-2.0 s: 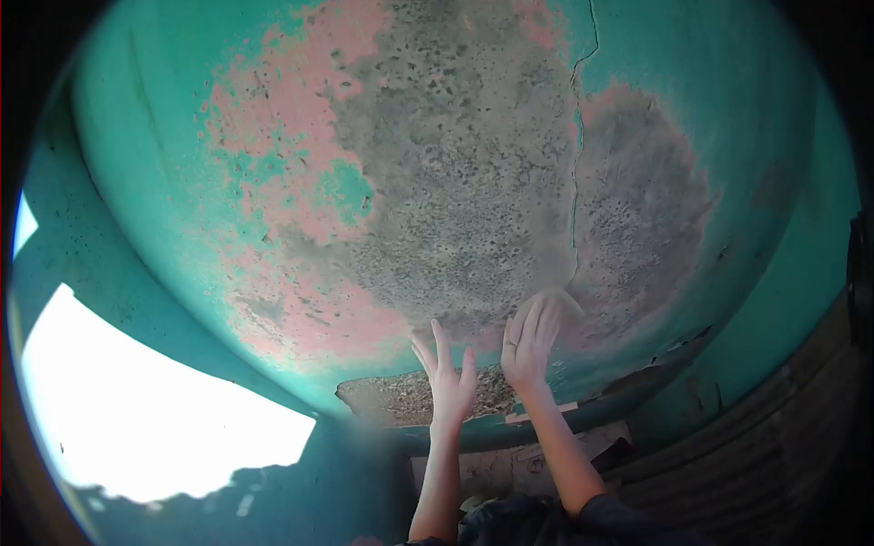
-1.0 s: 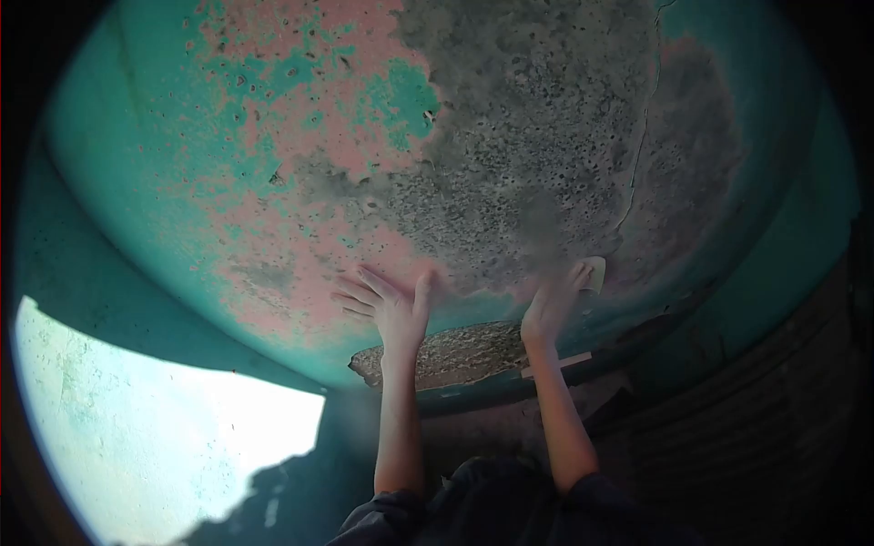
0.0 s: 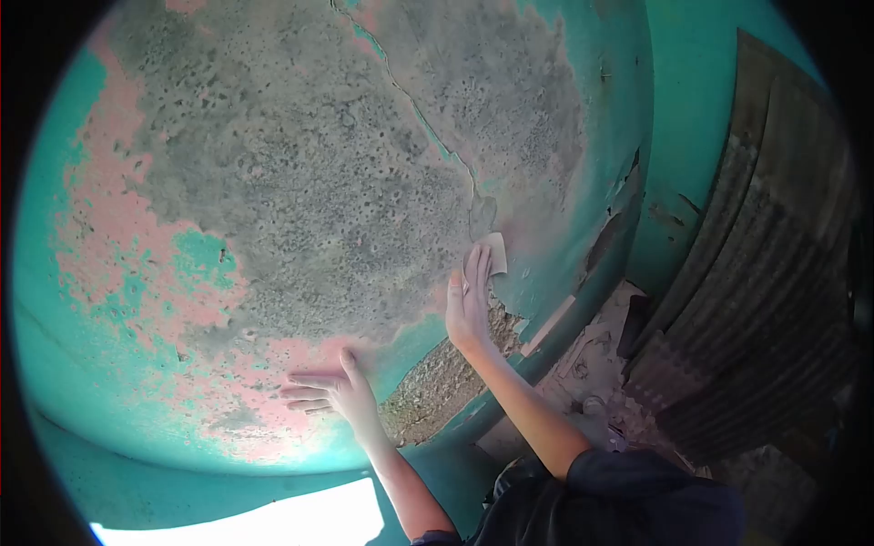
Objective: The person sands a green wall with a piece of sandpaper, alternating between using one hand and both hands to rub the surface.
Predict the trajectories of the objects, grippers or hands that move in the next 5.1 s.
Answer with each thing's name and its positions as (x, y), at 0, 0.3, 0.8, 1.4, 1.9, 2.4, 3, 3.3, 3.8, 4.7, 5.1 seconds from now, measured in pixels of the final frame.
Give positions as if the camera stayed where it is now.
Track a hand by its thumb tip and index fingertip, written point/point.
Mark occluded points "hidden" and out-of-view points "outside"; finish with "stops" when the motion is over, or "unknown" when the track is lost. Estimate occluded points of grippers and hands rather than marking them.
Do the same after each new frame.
light green sandpaper sheet: (480, 283) (473, 287) (479, 270) (495, 214) (496, 184) (496, 152) (516, 168) (555, 115) (502, 77) (414, 25) (419, 25)
left hand: (344, 351)/(286, 378) (344, 351)/(285, 378) (347, 350)/(290, 377) (444, 289)/(392, 257) (445, 287)/(391, 258) (443, 285)/(386, 260) (480, 246)/(416, 226) (503, 219)/(456, 185) (497, 221)/(454, 193) unknown

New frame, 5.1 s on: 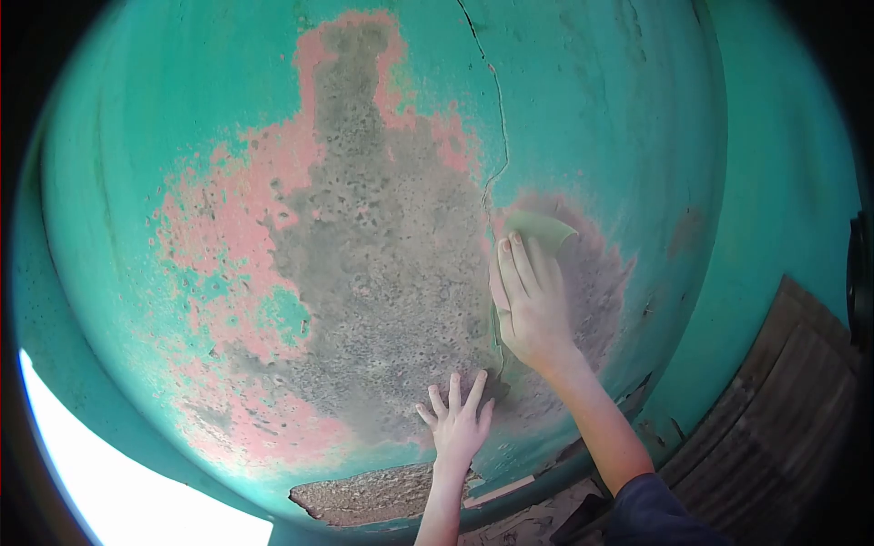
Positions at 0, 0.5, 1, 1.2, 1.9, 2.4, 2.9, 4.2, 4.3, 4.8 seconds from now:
light green sandpaper sheet: (531, 247) (537, 243) (533, 242) (530, 234) (528, 250) (543, 232) (549, 192) (423, 230) (374, 280) (370, 215)
right hand: (506, 300)/(507, 246) (521, 285)/(507, 239) (514, 284)/(502, 240) (513, 277)/(500, 231) (510, 292)/(498, 245) (516, 275)/(520, 220) (501, 240)/(513, 189) (393, 288)/(377, 232) (374, 326)/(346, 275) (366, 272)/(335, 218)

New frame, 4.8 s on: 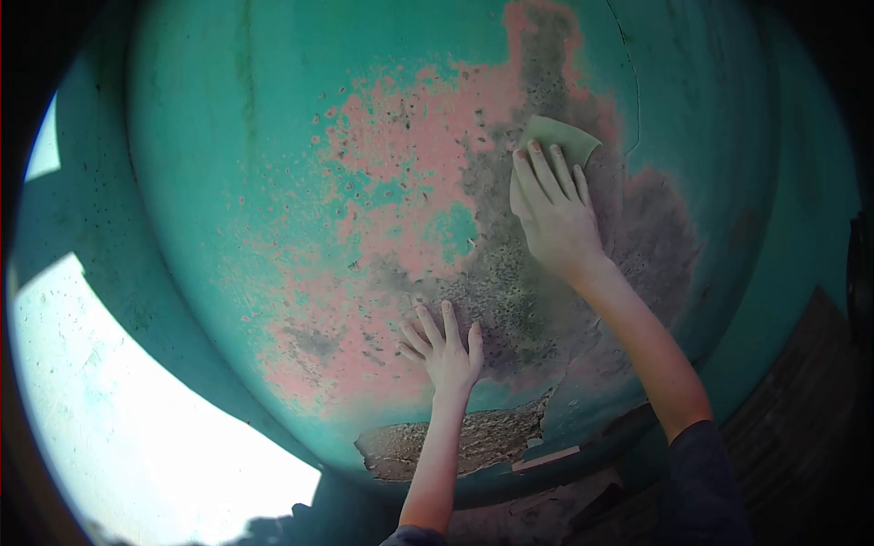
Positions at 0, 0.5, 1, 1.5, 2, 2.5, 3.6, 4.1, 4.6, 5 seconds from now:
light green sandpaper sheet: (553, 157) (555, 142) (570, 143) (591, 262) (605, 296) (569, 289) (564, 269) (541, 323) (514, 334) (420, 308)
right hand: (536, 203)/(527, 152) (519, 197)/(509, 145) (537, 201)/(530, 146) (563, 300)/(565, 258) (580, 325)/(585, 289) (537, 326)/(536, 285) (536, 302)/(555, 257) (527, 354)/(536, 310) (509, 363)/(498, 329) (459, 332)/(432, 314)

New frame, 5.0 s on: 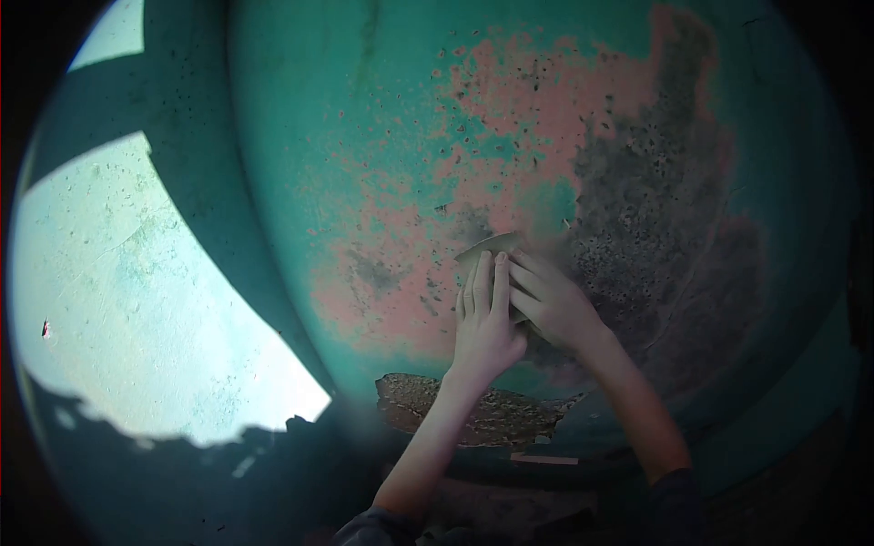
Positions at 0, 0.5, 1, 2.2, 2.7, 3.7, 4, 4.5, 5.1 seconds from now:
light green sandpaper sheet: (494, 272) (497, 270) (466, 256) (518, 278) (566, 284) (635, 196) (637, 160) (631, 156) (620, 139)
left hand: (515, 317)/(502, 255) (525, 293)/(506, 242) (505, 272)/(475, 235) (537, 307)/(537, 260) (565, 345)/(569, 264) unknown
right hand: (524, 308)/(504, 281) (549, 295)/(535, 271) (572, 295)/(555, 279) (554, 311)/(552, 282) (570, 322)/(574, 286) (608, 244)/(615, 187) (612, 205)/(615, 146) (604, 202)/(611, 143) (599, 185)/(593, 123)

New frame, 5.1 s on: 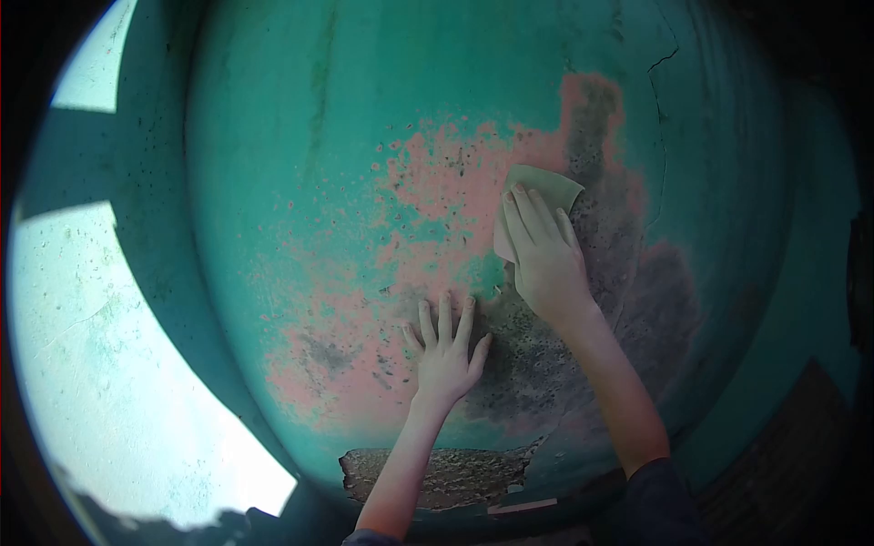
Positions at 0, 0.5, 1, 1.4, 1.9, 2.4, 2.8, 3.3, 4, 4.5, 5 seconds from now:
light green sandpaper sheet: (537, 207) (530, 216) (557, 297) (562, 385) (592, 394) (631, 390) (661, 368) (697, 350) (695, 350) (709, 332) (698, 345)
right hand: (523, 250)/(513, 197) (523, 257)/(507, 208) (537, 335)/(536, 290) (548, 406)/(549, 372) (578, 414)/(599, 384) (609, 407)/(631, 379) (632, 391)/(644, 361) (673, 359)/(694, 339) (672, 365)/(691, 340) (688, 345)/(706, 321) (677, 363)/(694, 339)

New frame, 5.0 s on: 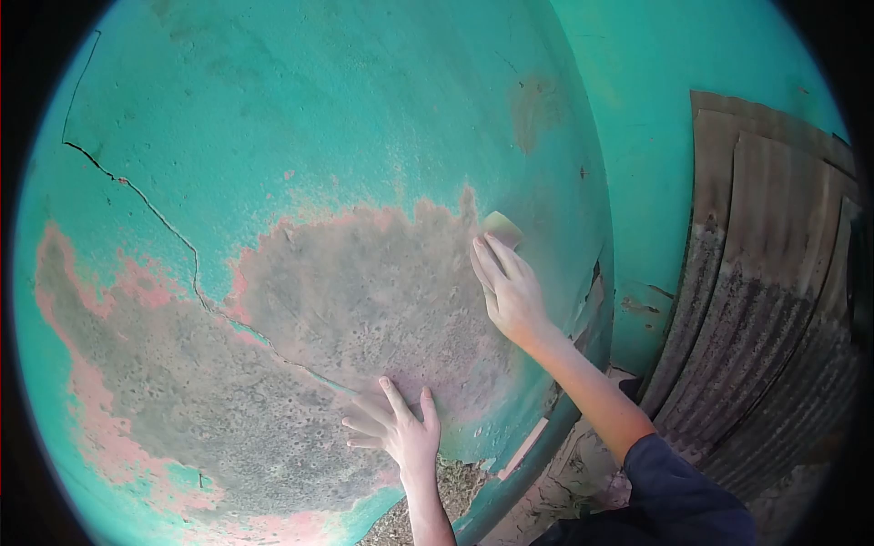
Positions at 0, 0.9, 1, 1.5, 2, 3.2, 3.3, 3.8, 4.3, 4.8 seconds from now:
light green sandpaper sheet: (497, 239) (495, 243) (496, 223) (497, 250) (504, 236) (378, 454) (372, 442) (344, 446) (335, 446) (389, 457)
right hand: (487, 284)/(480, 241) (493, 280)/(477, 240) (490, 264)/(477, 222) (489, 293)/(481, 248) (494, 276)/(489, 231) (378, 481)/(353, 454) (375, 472)/(350, 443) (334, 481)/(326, 441) (321, 484)/(319, 440) (371, 484)/(379, 451)

